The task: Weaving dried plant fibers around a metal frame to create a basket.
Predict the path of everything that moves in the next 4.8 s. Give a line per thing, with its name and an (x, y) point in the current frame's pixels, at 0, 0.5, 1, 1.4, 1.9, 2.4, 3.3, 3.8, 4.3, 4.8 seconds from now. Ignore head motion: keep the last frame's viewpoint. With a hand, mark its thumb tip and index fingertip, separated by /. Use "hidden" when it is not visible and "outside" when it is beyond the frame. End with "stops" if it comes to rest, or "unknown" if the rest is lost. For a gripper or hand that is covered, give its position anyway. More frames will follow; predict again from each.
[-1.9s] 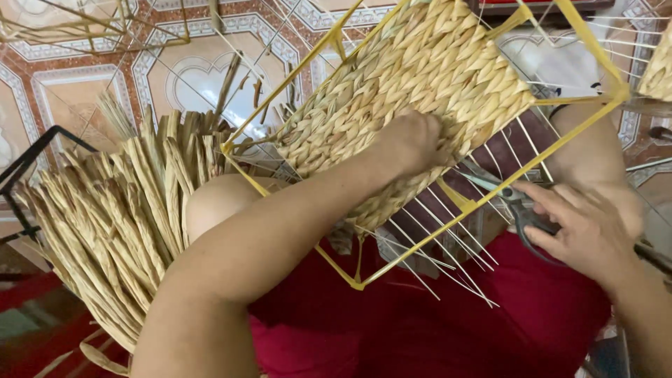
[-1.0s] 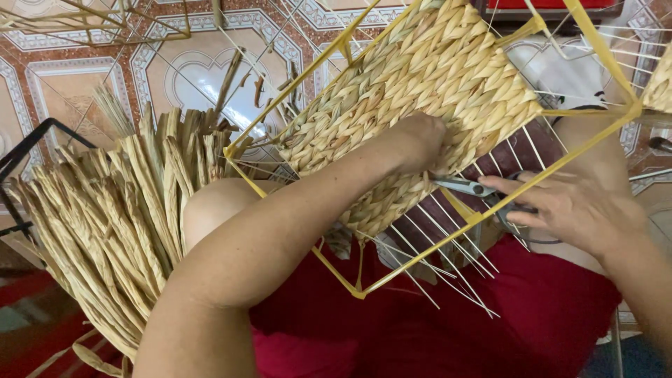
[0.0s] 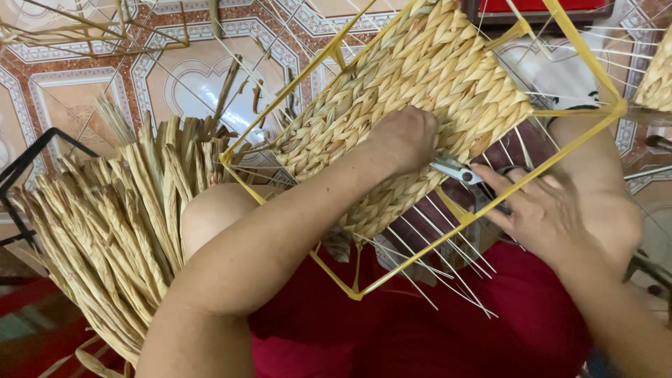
yellow wire basket frame with woven fiber panel: (404, 113) (402, 116) (393, 118) (402, 114) (392, 127) (417, 137) (426, 124) (445, 141) (435, 122) (434, 119)
black-handled scissors: (475, 182) (533, 195) (504, 189) (495, 179) (520, 190) (479, 265) (455, 241) (433, 226) (437, 221) (426, 216)
left hand: (431, 150)/(421, 128) (445, 146)/(444, 146) (445, 138)/(446, 129) (452, 113)/(456, 108) (228, 142)/(207, 113) (291, 137)/(282, 133) (386, 223)/(384, 206) (336, 191)/(350, 179) (375, 175)/(383, 154) (378, 169)/(382, 157)
right hand: (486, 210)/(480, 166) (524, 220)/(540, 182) (512, 220)/(516, 178) (497, 210)/(503, 167) (521, 219)/(528, 180) (481, 287)/(487, 238) (461, 270)/(465, 224) (443, 257)/(443, 214) (444, 255)/(446, 212) (437, 247)/(436, 203)

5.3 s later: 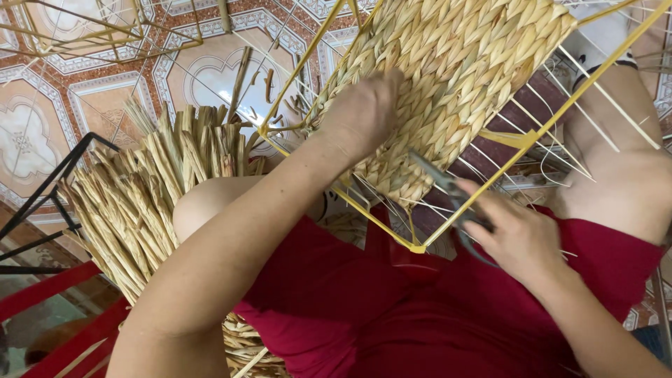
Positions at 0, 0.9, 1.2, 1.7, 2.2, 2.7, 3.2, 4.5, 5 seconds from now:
yellow wire basket frame with woven fiber panel: (441, 79) (432, 76) (432, 76) (421, 84) (420, 98) (399, 91) (448, 89) (441, 69) (444, 63)
black-handled scissors: (456, 195) (482, 195) (469, 182) (521, 220) (579, 199) (618, 206) (584, 271) (548, 178) (541, 173)
left hand: (382, 108)/(389, 102) (421, 149)/(415, 129) (429, 149)/(420, 129) (266, 72)/(245, 40) (296, 117)/(321, 107) (477, 182)/(490, 168) (485, 228)/(495, 200) (538, 103)/(526, 93) (529, 101)/(529, 92)
right hand: (464, 227)/(462, 182) (490, 229)/(492, 182) (478, 215)/(479, 171) (514, 242)/(526, 196) (574, 236)/(579, 183) (604, 227)/(622, 183) (573, 287)/(582, 251) (528, 216)/(571, 171) (524, 213)/(563, 167)

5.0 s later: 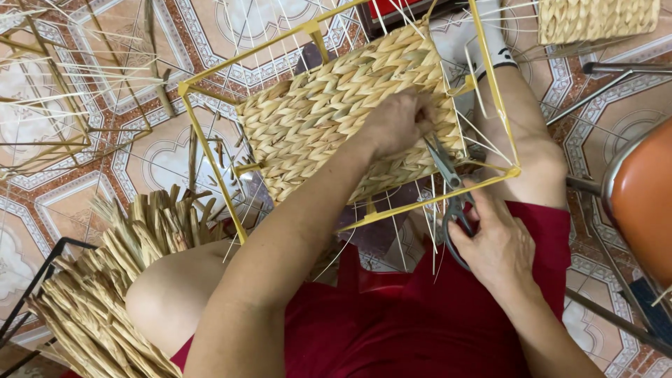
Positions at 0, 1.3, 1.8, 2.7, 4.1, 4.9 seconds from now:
black-handled scissors: (455, 189) (434, 167) (430, 161) (424, 161) (414, 158) (428, 177)
left hand: (430, 129)/(429, 122) (352, 134)/(348, 128) (387, 106)/(386, 103) (396, 112)/(394, 108) (381, 109)/(378, 109) (360, 97)/(359, 98)
right hand: (452, 226)/(469, 181) (434, 196)/(443, 151) (432, 191)/(436, 147) (425, 190)/(432, 151) (420, 189)/(425, 146) (433, 203)/(434, 161)

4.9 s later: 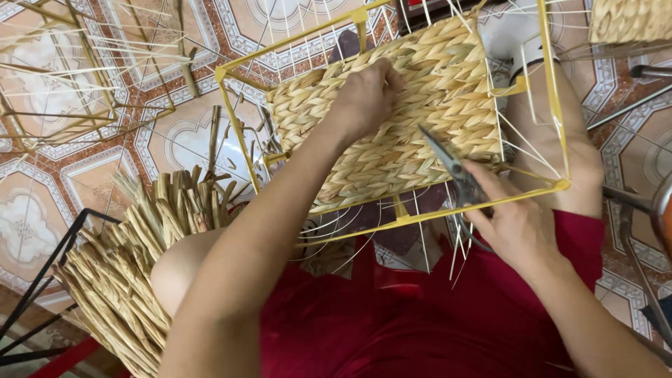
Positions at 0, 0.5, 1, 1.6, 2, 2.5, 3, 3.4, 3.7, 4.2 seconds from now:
black-handled scissors: (460, 176) (444, 181) (445, 183) (437, 179) (480, 201) (479, 190) (468, 195) (511, 229) (518, 239) (519, 235)
left hand: (395, 90)/(393, 91) (387, 136)/(389, 133) (391, 140)/(391, 136) (398, 141)/(397, 136) (407, 141)/(390, 122) (424, 144)/(442, 127) (423, 160)/(446, 142) (414, 122)/(417, 117) (472, 153)/(478, 153) (497, 167)/(496, 161)
right hand: (463, 205)/(468, 161) (458, 213)/(451, 170) (459, 214)/(448, 172) (443, 211)/(441, 173) (480, 234)/(483, 191) (481, 223)/(486, 180) (469, 226)/(477, 184) (504, 259)/(517, 215) (508, 269)/(532, 225) (502, 270)/(536, 228)

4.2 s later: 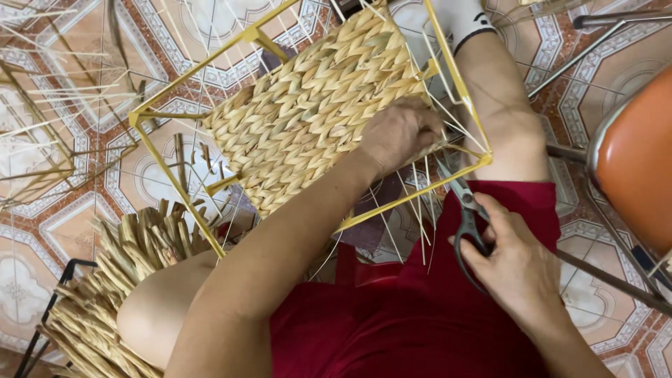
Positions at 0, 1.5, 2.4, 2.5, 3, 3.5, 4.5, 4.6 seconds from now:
yellow wire basket frame with woven fiber panel: (323, 116) (317, 116) (298, 122) (298, 122) (298, 122) (298, 122) (286, 136) (283, 139)
black-handled scissors: (467, 205) (452, 182) (392, 191) (385, 188) (372, 185) (373, 184) (358, 185) (353, 187)
left hand: (436, 142)/(433, 136) (424, 123)/(424, 120) (248, 221)/(251, 205) (244, 203)/(242, 188) (209, 157)/(211, 151) (110, 162)/(117, 150) (104, 173)/(138, 141) (108, 172)/(145, 137)
right hand: (458, 243)/(481, 194) (455, 216)/(464, 175) (413, 220)/(395, 173) (406, 216)/(385, 171) (397, 214)/(371, 174) (398, 217)/(373, 174) (386, 209)/(362, 174) (383, 212)/(354, 178)

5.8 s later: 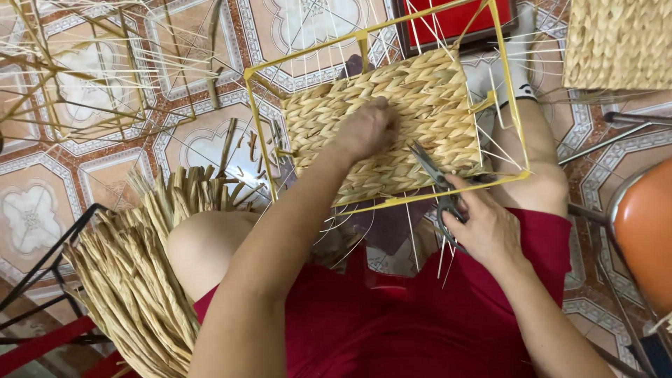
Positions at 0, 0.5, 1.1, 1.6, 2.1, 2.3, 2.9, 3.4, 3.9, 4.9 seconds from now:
yellow wire basket frame with woven fiber panel: (383, 129) (385, 129) (382, 135) (337, 143) (284, 177) (264, 223) (421, 263) (448, 291) (428, 292) (404, 226)
black-handled scissors: (442, 186) (420, 166) (502, 251) (596, 284) outside hidden hidden hidden hidden hidden
left hand: (393, 133)/(391, 129) (389, 137)/(388, 132) (373, 237)/(379, 208) (264, 201)/(245, 163) (173, 262)/(144, 222) (45, 309)/(12, 265) unknown
right hand: (445, 216)/(451, 174) (425, 197)/(423, 156) (500, 269)/(508, 229) (636, 169)/(639, 165) (666, 200)/outside (647, 216)/(662, 175) outside outside outside (528, 242)/(525, 230)

